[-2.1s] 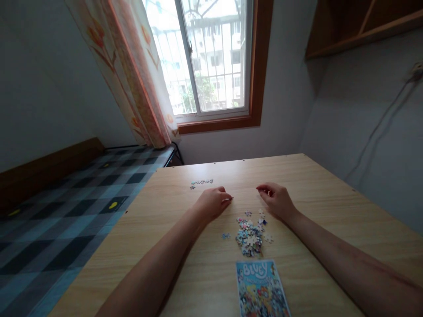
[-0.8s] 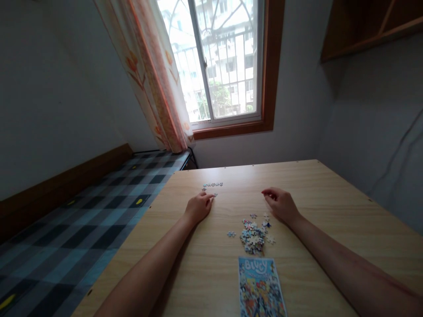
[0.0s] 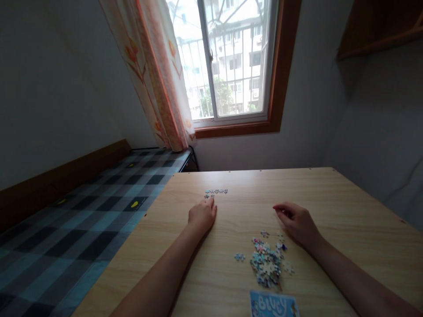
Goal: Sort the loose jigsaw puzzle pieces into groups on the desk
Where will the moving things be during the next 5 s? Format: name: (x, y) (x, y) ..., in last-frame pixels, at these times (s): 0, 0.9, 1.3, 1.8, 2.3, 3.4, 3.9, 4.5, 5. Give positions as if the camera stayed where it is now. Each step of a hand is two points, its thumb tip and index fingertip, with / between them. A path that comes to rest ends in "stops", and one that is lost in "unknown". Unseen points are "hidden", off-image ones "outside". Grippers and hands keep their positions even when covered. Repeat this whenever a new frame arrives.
left hand: (215, 206)/(214, 199) (216, 205)/(212, 198) (208, 201)/(206, 196) (210, 202)/(208, 198) (214, 202)/(212, 196) (254, 235)/(258, 233) (257, 241)/(257, 242) (254, 237)/(256, 239) (256, 245)/(262, 244)

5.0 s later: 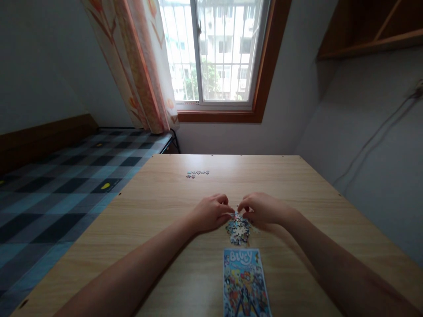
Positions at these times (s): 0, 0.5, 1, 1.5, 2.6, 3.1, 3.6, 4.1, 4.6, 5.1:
dark multicolored puzzle piece: (240, 214) (246, 208) (247, 196) stops
red and blue puzzle piece: hidden hidden (233, 214) (232, 210) hidden hidden hidden hidden (243, 196) (243, 196)
light blue puzzle piece: hidden hidden hidden hidden hidden (238, 208) (231, 205) (213, 194) (211, 194) (210, 194)
left hand: (230, 216)/(235, 215) (231, 216)/(229, 216) (230, 217)/(229, 217) (229, 216)/(228, 215) (229, 216)/(235, 219) (228, 213)/(234, 214) (230, 209)/(229, 207) (212, 197)/(214, 197) (211, 196)/(208, 196) (221, 210)/(211, 212)
right hand: (247, 215)/(240, 216) (249, 209)/(247, 211) (254, 193)/(250, 193) (235, 213)/(234, 212) (239, 213)/(235, 210) (240, 209)/(241, 208) (234, 206)/(235, 206) (241, 197)/(239, 198) (247, 212)/(241, 214) (242, 221)/(243, 222)

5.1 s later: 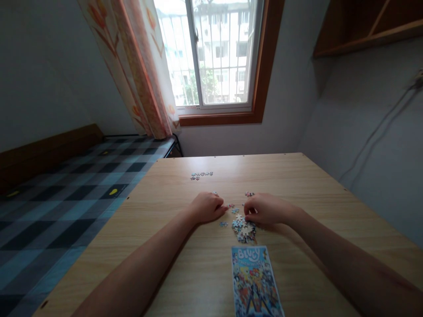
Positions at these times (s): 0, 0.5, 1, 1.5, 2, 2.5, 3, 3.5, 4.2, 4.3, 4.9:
pale blue patterned puzzle piece: hidden hidden hidden (248, 210) (244, 206) (236, 201) (204, 186) (204, 186) (206, 182) (206, 182) (203, 179)
left hand: (226, 209)/(217, 211) (233, 225)/(220, 221) (232, 225)/(220, 221) (232, 225)/(220, 221) (232, 216)/(221, 218) (235, 204)/(235, 203) (202, 184)/(202, 188) (206, 190)/(203, 191) (211, 190)/(207, 188) (211, 189)/(208, 187) (209, 187)/(207, 182)
right hand: (248, 218)/(249, 220) (250, 217)/(251, 218) (251, 216)/(251, 217) (251, 211)/(250, 212) (246, 210)/(247, 210) (236, 203)/(237, 202) (263, 177)/(262, 167) (266, 182)/(260, 177) (264, 186)/(258, 186) stops

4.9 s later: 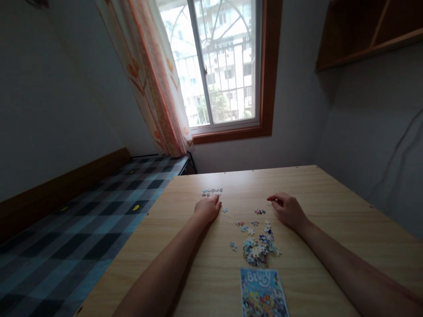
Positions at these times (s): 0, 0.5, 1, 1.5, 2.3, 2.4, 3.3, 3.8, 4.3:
light blue puzzle piece: (225, 210) (225, 210) (225, 210) (225, 210) (225, 210) (225, 209) (223, 202) (220, 200) (219, 196)
left hand: (220, 202)/(218, 198) (217, 202)/(213, 197) (217, 202)/(213, 197) (217, 202)/(213, 197) (225, 210)/(226, 214) (225, 209)/(226, 213) (221, 208)/(225, 210) (221, 205)/(220, 209) (219, 203)/(218, 199)

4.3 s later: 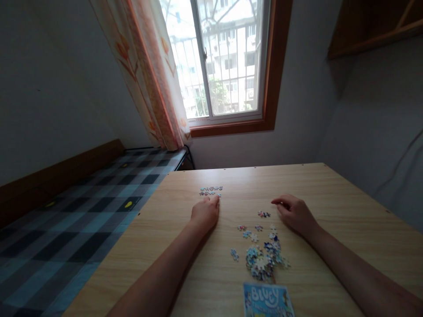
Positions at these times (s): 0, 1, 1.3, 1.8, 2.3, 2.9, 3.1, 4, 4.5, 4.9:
left hand: (218, 203)/(217, 198) (220, 202)/(217, 196) (221, 201)/(217, 195) (223, 200)/(219, 200) (237, 226)/(225, 228) (240, 233)/(226, 229) stops
right hand: (279, 205)/(272, 205) (279, 205)/(272, 205) (279, 205)/(272, 205) (280, 205)/(273, 205) (277, 207)/(270, 207) (290, 255)/(278, 242) (286, 262)/(271, 245) (284, 246)/(274, 236) (293, 233)/(278, 229) (289, 240)/(277, 231)

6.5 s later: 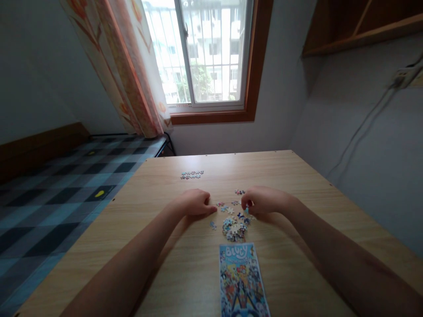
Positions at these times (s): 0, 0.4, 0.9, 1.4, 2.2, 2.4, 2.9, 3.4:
bright blue puzzle piece: (247, 210) (246, 210) (249, 210) (257, 208) hidden hidden hidden hidden
bunch of colorful puzzle pieces: (235, 228) (235, 228) (235, 228) (235, 228) (235, 228) (234, 227) (236, 213) (231, 215)
right hand: (254, 211)/(245, 211) (253, 212)/(245, 212) (254, 214)/(250, 213) (243, 199)/(239, 202) (244, 217)/(237, 211) (243, 231)/(234, 222) (245, 206)/(238, 206) (243, 218)/(243, 217)

